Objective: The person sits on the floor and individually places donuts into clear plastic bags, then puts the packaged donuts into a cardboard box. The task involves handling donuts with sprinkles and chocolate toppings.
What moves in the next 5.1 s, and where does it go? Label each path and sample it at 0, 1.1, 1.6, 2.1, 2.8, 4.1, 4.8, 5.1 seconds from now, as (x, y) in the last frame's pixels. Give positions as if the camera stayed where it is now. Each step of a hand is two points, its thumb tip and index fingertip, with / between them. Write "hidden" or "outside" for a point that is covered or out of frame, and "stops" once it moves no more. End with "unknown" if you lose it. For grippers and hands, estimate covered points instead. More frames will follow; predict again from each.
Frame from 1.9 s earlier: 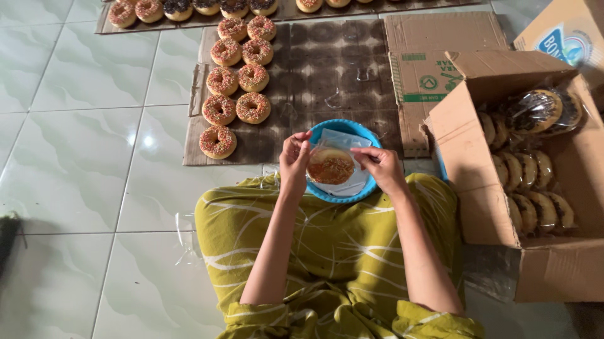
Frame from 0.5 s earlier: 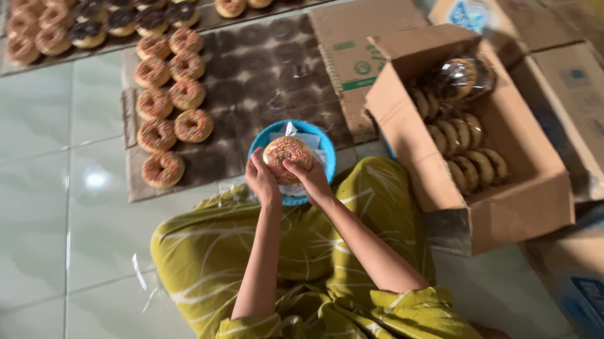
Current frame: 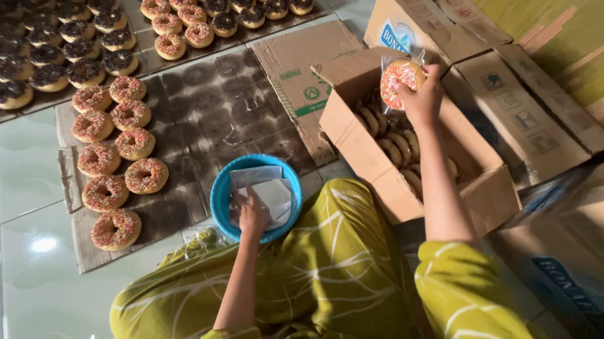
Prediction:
sprinkle donut in clear wrapper: (402, 83) (379, 116) stops
clear plastic bag: hidden (261, 203) (260, 210) (255, 223) (253, 230) (215, 237) (182, 213) (165, 211)
left hand: (264, 207)/(247, 183) (239, 201)/(238, 190) (250, 217)/(252, 199) (244, 198)/(238, 199) (236, 193)/(244, 200) (190, 215)/(217, 196) (169, 195)/(176, 188) (129, 209)/(137, 203)
right hand: (395, 87)/(419, 72) (278, 175)/(281, 149) (261, 194)/(253, 188) (256, 197)/(250, 196) (270, 184)/(251, 205) (222, 237)/(209, 211) (166, 245)/(168, 229) (197, 243)/(197, 238)

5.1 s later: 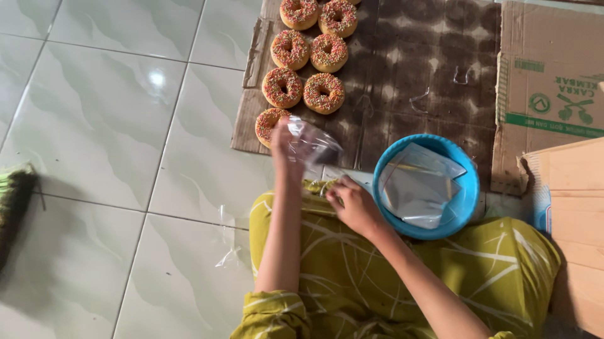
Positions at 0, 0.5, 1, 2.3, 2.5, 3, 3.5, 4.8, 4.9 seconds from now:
donut with colorful sprinkles: (273, 127) (274, 124) (316, 132) (425, 210) (425, 206) (393, 177) (391, 175) (374, 177) (359, 168)
clear plastic bag: (310, 146) (243, 149) (252, 140) (406, 198) (407, 196) (385, 173) (391, 182) (372, 183) (351, 165)
left hand: (284, 127)/(288, 122) (206, 156)/(227, 138) (208, 151)/(230, 135) (403, 190)/(401, 171) (412, 196)/(413, 178) (391, 182)/(383, 165) (359, 158)/(378, 158) (346, 158)/(370, 157) (328, 153)/(348, 148)
right hand: (331, 198)/(332, 194) (274, 159)/(294, 118) (310, 148)/(343, 114) (400, 221)/(469, 196) (397, 218)/(469, 190) (429, 197)/(418, 194) (410, 233)/(410, 228) (382, 244)/(385, 245) (382, 253)/(382, 257)

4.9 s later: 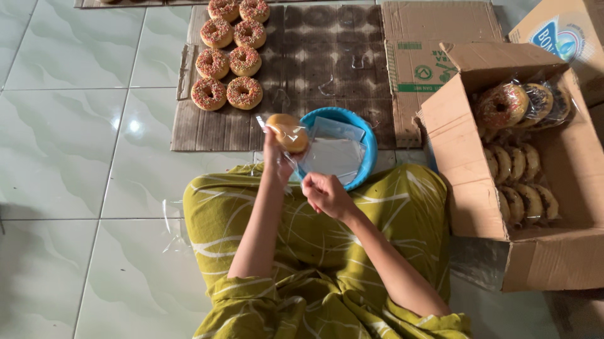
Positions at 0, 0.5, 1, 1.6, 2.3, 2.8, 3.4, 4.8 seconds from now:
donut with colorful sprinkles: (287, 133) (302, 135) (333, 172) (322, 171) (323, 162) (339, 174) (304, 156) (502, 91)
clear plastic bag: (287, 137) (302, 140) (333, 168) (323, 167) (324, 158) (339, 172) (304, 156) (502, 89)
left hand: (263, 127)/(284, 126) (276, 130)/(305, 129) (313, 147)/(316, 147) (302, 141)/(301, 143) (302, 139)/(298, 140) (307, 149)/(311, 152) (270, 144)/(285, 139) (323, 172)/(317, 160)
right hand: (306, 190)/(309, 195) (327, 161)/(335, 154) (351, 149)/(353, 151) (348, 159)/(347, 154) (351, 156)/(345, 145) (362, 145)/(357, 149) (365, 143)/(349, 152) (484, 97)/(496, 83)

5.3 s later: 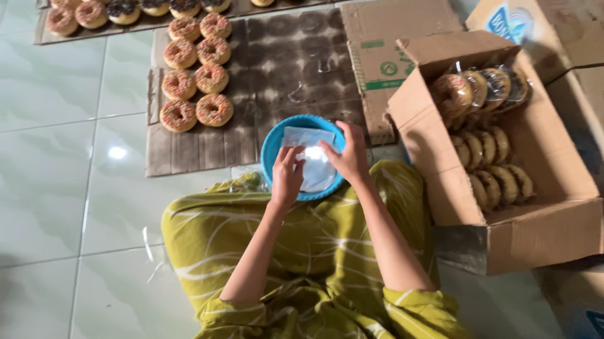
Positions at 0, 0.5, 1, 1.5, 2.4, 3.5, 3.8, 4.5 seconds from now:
donut with colorful sprinkles: (214, 110) (214, 110) (214, 110) (214, 110) (214, 110) (214, 110) (218, 100) (254, 142)
clear plastic bag: (311, 165) (306, 170) (311, 172) (291, 175) (286, 173) (195, 146) (200, 145) (232, 143)
left hand: (302, 163)/(302, 149) (301, 156)/(293, 146) (296, 149)/(295, 152) (306, 170)/(311, 165) (277, 149)/(294, 139) (164, 148)/(177, 145) (166, 150)/(182, 145) (191, 139)/(210, 133)
right hand: (324, 139)/(341, 121) (308, 163)/(309, 163) (312, 157)/(311, 165) (327, 155)/(311, 168) (285, 186)/(280, 153) (234, 135)/(252, 109) (229, 124)/(247, 96) (280, 170)/(298, 125)

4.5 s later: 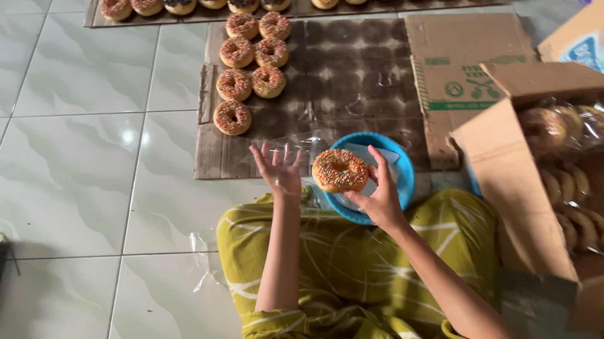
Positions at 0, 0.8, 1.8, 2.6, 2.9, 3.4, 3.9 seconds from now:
donut with colorful sprinkles: (340, 170) (382, 193) (364, 182) (353, 177) (354, 177) (328, 172) (377, 203)
clear plastic bag: (288, 156) (342, 179) (352, 178) (345, 177) (345, 175) (317, 170) (364, 191)
left hand: (251, 151)/(263, 143) (338, 174)/(338, 157) (350, 175)/(352, 166) (309, 165)/(342, 155) (309, 162)/(346, 154) (285, 164)/(316, 152) (339, 174)/(347, 172)
right hand: (344, 194)/(369, 148) (363, 203)/(401, 167) (367, 195)/(396, 165) (363, 200)/(361, 196) (350, 214)/(352, 211) (360, 211)/(367, 216) (387, 187)/(389, 187)

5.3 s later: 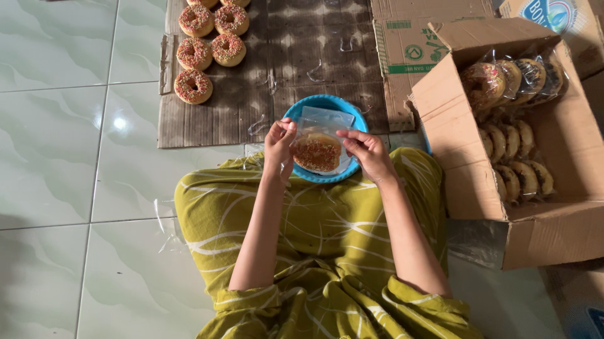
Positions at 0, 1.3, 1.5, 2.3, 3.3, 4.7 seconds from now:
donut with colorful sprinkles: (315, 153) (309, 142) (319, 134) (533, 118) (545, 125) (545, 125)
clear plastic bag: (316, 149) (311, 140) (321, 132) (534, 117) (547, 125) (547, 125)
clear plastic bag: hidden hidden hidden (321, 143) (321, 145) (315, 156)
left hand: (293, 126)/(289, 130) (280, 132)/(289, 132) (286, 129)/(296, 124) (306, 152)/(303, 146) (306, 134)/(305, 135) (310, 138)/(312, 142)
right hand: (345, 143)/(340, 135) (378, 126)/(364, 133) (321, 147)/(319, 144) (528, 120)/(549, 111) (352, 126)/(369, 105) (334, 136)/(331, 146)

